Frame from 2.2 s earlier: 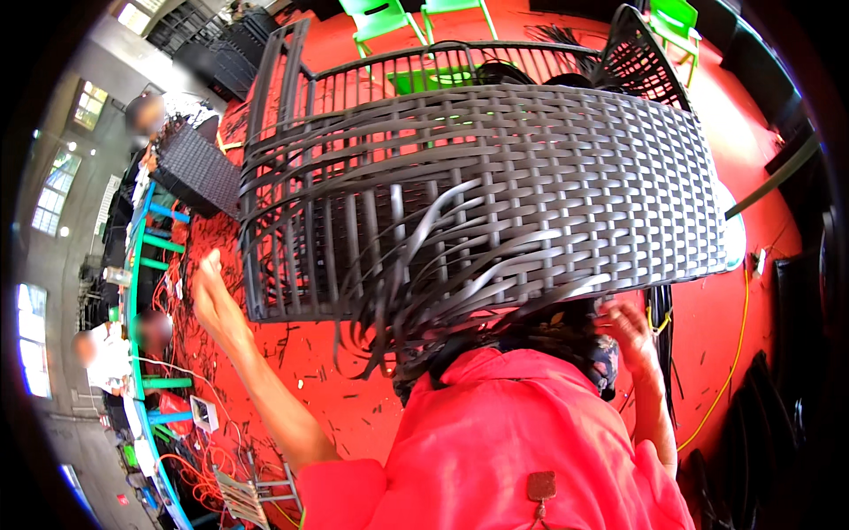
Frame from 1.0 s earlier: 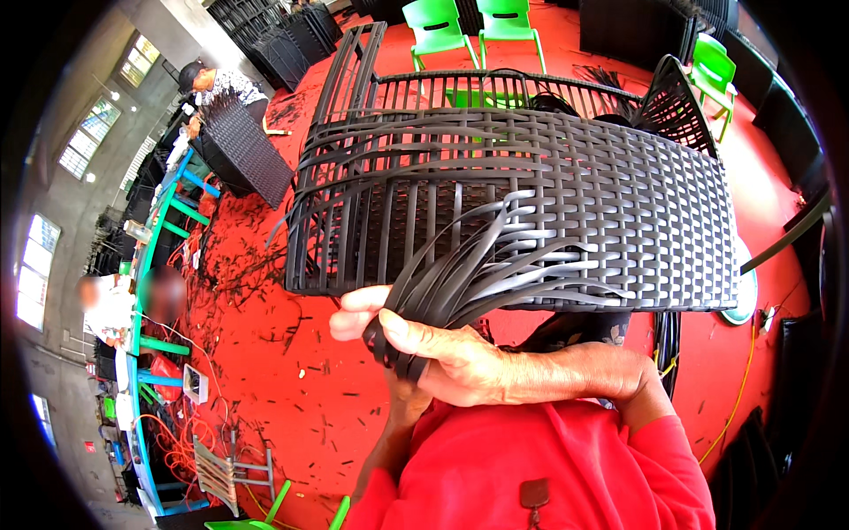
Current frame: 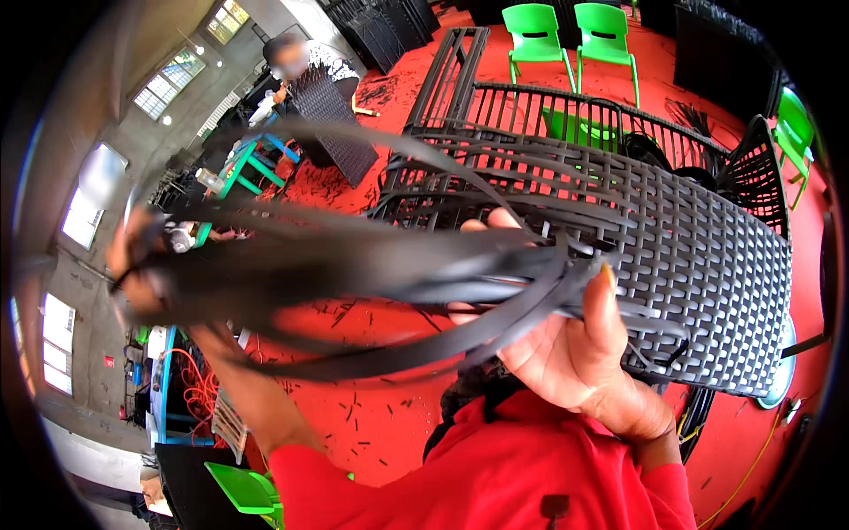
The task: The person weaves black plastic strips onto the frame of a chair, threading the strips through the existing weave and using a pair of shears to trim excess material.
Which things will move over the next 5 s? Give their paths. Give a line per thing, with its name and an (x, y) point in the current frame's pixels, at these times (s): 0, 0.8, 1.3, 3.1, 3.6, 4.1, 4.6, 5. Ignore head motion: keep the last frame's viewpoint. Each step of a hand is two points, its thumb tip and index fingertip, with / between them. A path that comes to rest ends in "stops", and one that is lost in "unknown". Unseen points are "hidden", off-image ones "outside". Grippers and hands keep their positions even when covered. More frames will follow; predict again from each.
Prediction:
bundle of loose black plastic strips: (358, 268) (394, 244) (460, 261) stops
single black plastic weaving strip: hidden hidden hidden hidden hidden hidden (618, 460) (609, 476)
left hand: (141, 229)/(137, 217) (340, 181)/(351, 165) (327, 225)/(331, 213) (276, 120)/(250, 91) (587, 360)/(608, 347) (559, 341)/(599, 307) (559, 326)/(594, 309) (572, 301)/(602, 295)
right hand: (607, 272)/(482, 224) (655, 408)/(666, 392) (644, 393)/(652, 372) unknown

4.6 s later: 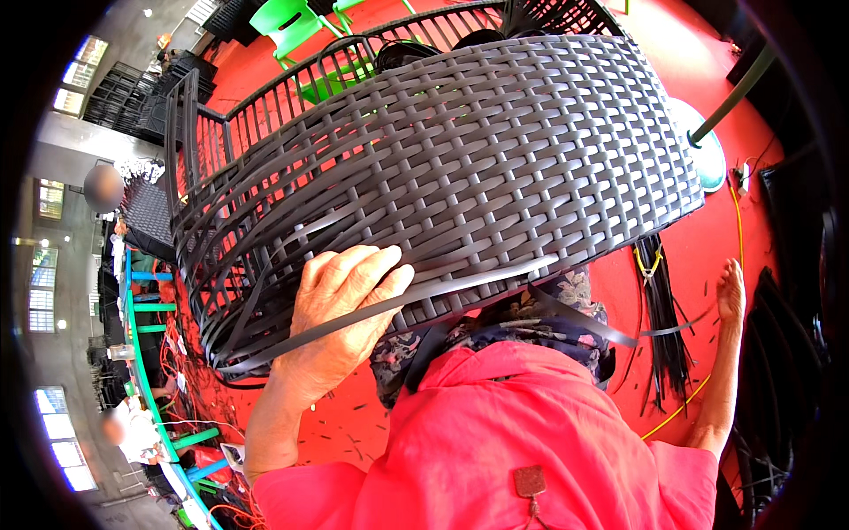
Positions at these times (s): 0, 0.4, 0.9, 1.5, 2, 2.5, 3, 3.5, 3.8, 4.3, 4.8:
single black plastic weaving strip: (604, 331) (569, 397) (555, 392) (516, 358) (616, 358) (679, 268) (641, 255) (497, 281) (459, 294) (477, 305) (498, 295)
left hand: (392, 305)/(405, 271) (385, 273)/(406, 250) (410, 406)/(407, 354) (493, 416)/(486, 388) (465, 323)/(468, 298) (481, 318)/(470, 276) (476, 282)/(483, 259) (470, 289)/(467, 277) (428, 309)/(418, 305) (457, 322)/(449, 316) (465, 308)/(469, 267)
right hand: (737, 265)/(734, 258) (684, 264)/(675, 263) (568, 368)/(553, 353) (529, 410)/(510, 373) (512, 418)/(494, 397) (547, 300)/(560, 301) (519, 282)/(528, 278) (524, 282)/(534, 272) (516, 365)/(496, 339) (504, 314)/(491, 290) (523, 328)/(502, 306)

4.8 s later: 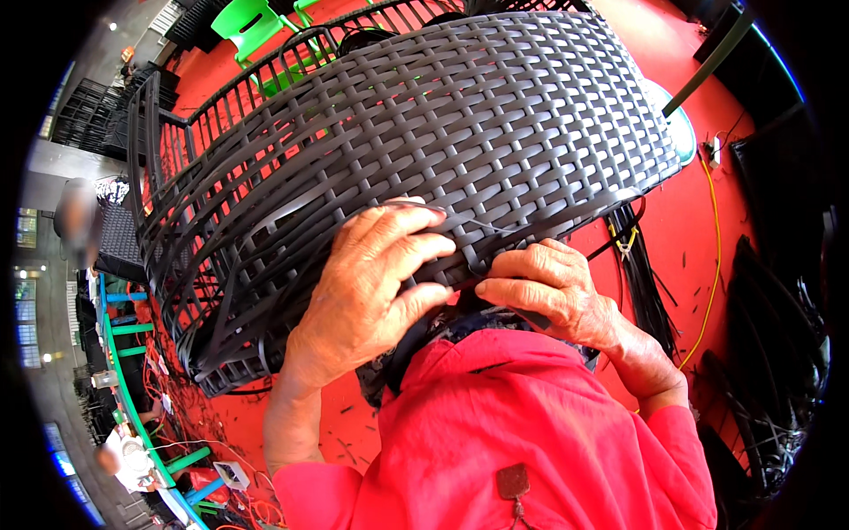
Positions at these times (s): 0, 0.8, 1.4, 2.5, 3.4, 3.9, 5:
single black plastic weaving strip: (475, 276) (472, 287) (456, 303) (429, 282) (383, 300) (374, 304) (317, 315)
left hand: (442, 292)/(441, 248) (417, 260)/(435, 244) (398, 288)/(407, 272) (402, 291)/(397, 277) (346, 320)/(335, 282) (353, 313)/(348, 312) (303, 328)/(300, 323)
right hand: (504, 307)/(480, 286) (509, 315)/(488, 296) (510, 341)/(476, 315) (448, 287)/(460, 276) (410, 305)/(423, 297) (392, 296)/(410, 286) (333, 316)/(358, 295)

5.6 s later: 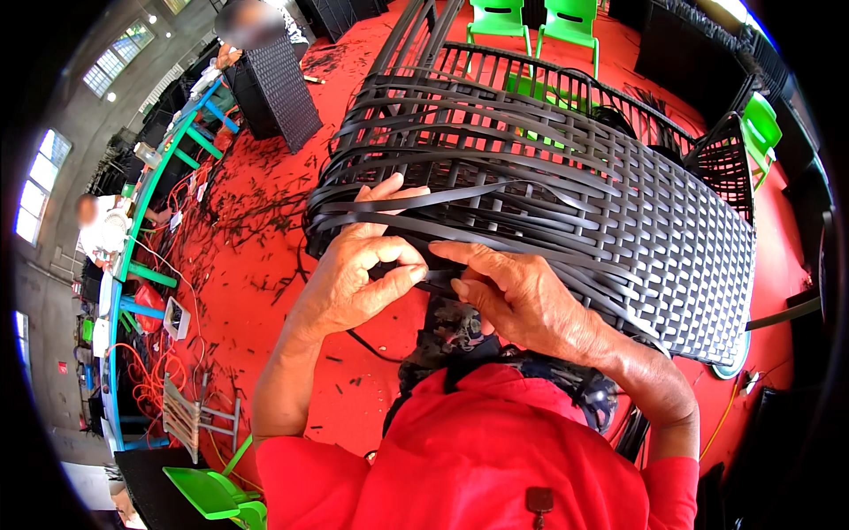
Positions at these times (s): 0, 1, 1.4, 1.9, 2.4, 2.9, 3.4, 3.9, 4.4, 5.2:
single black plastic weaving strip: (438, 276) (436, 264) (391, 254) (397, 253) (387, 244) (392, 246) (358, 232) (362, 237) (356, 225) (347, 225)
left hand: (422, 275)/(412, 272) (411, 267)/(413, 264) (361, 264)/(360, 256) (367, 257)/(381, 238) (369, 250)/(374, 237) (378, 250)/(383, 239) (328, 226)/(332, 228) (327, 241)/(341, 218) (334, 244)/(343, 232) (337, 243)/(347, 231)
right hand: (466, 290)/(453, 262) (455, 272)/(477, 263) (457, 228)/(450, 205) (411, 256)/(424, 257) (397, 250)/(418, 246) (406, 252)/(431, 239) (394, 237)/(394, 228) (373, 235)/(397, 241) (376, 234)/(396, 227) (364, 225)/(381, 220)

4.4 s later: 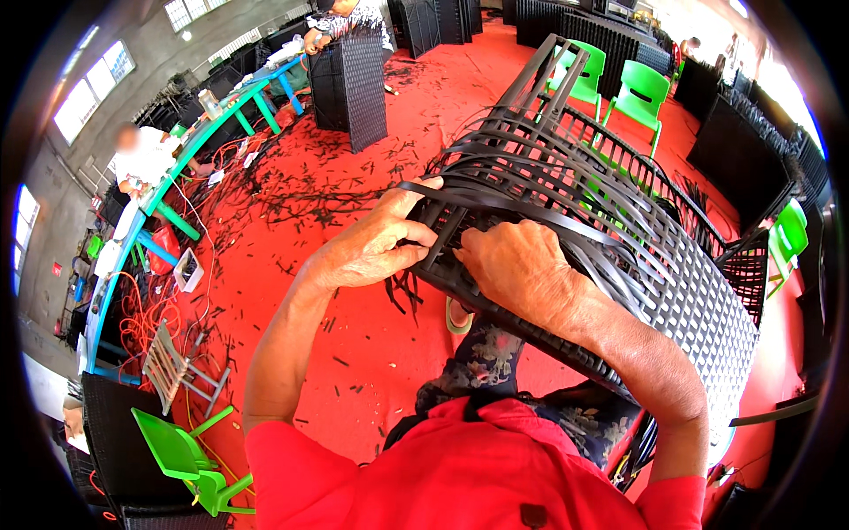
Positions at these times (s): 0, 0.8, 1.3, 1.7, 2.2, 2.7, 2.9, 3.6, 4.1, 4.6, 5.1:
single black plastic weaving strip: (446, 246) (439, 244) (416, 234) (421, 236) (454, 211) (452, 211) (439, 220) (427, 231) (433, 233) (448, 238) (454, 239)
left hand: (416, 257)/(430, 248) (423, 257)/(436, 249) (388, 219)/(394, 226) (395, 225)/(401, 229) (428, 252)/(417, 232) (424, 250)/(423, 234) (419, 248)/(419, 228) (413, 238)/(413, 224) (410, 247)/(418, 237) (428, 243)/(445, 246) (439, 240)/(435, 259)
right hand: (465, 261)/(483, 260) (460, 249)/(471, 249) (477, 208)/(470, 183) (450, 238)/(439, 219) (450, 231)/(450, 227) (447, 229)/(448, 228) (441, 237)/(442, 230) (436, 244)/(436, 233) (459, 235)/(452, 234) (472, 246)/(458, 239) (480, 249)/(471, 246)

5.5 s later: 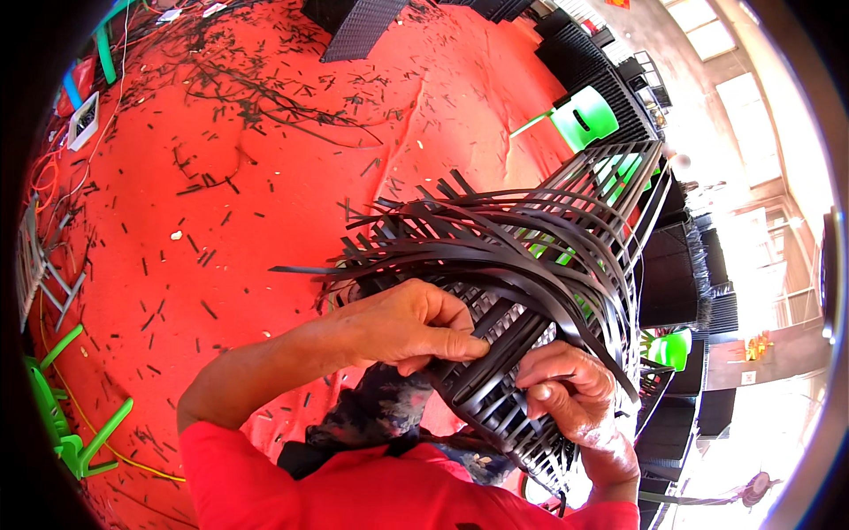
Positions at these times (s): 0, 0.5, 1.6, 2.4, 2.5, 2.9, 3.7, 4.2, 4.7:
single black plastic weaving strip: (501, 355) (505, 351) (492, 354) (484, 342) (485, 326) (490, 337) (493, 325) (476, 327) (460, 350)
left hand: (485, 352)/(452, 349) (483, 346)/(483, 334) (481, 329)/(485, 318) (474, 343)/(481, 307) (477, 343)/(480, 307) (475, 337)/(473, 310) (477, 327)/(477, 304) (454, 332)/(465, 319) (439, 354)/(442, 346)
right hand: (526, 390)/(517, 379) (521, 386)/(512, 375) (495, 398)/(490, 376) (494, 372)/(498, 336) (492, 364)/(496, 324) (522, 364)/(518, 347) (517, 346)/(521, 340) (499, 346)/(500, 335) (504, 369)/(491, 353)

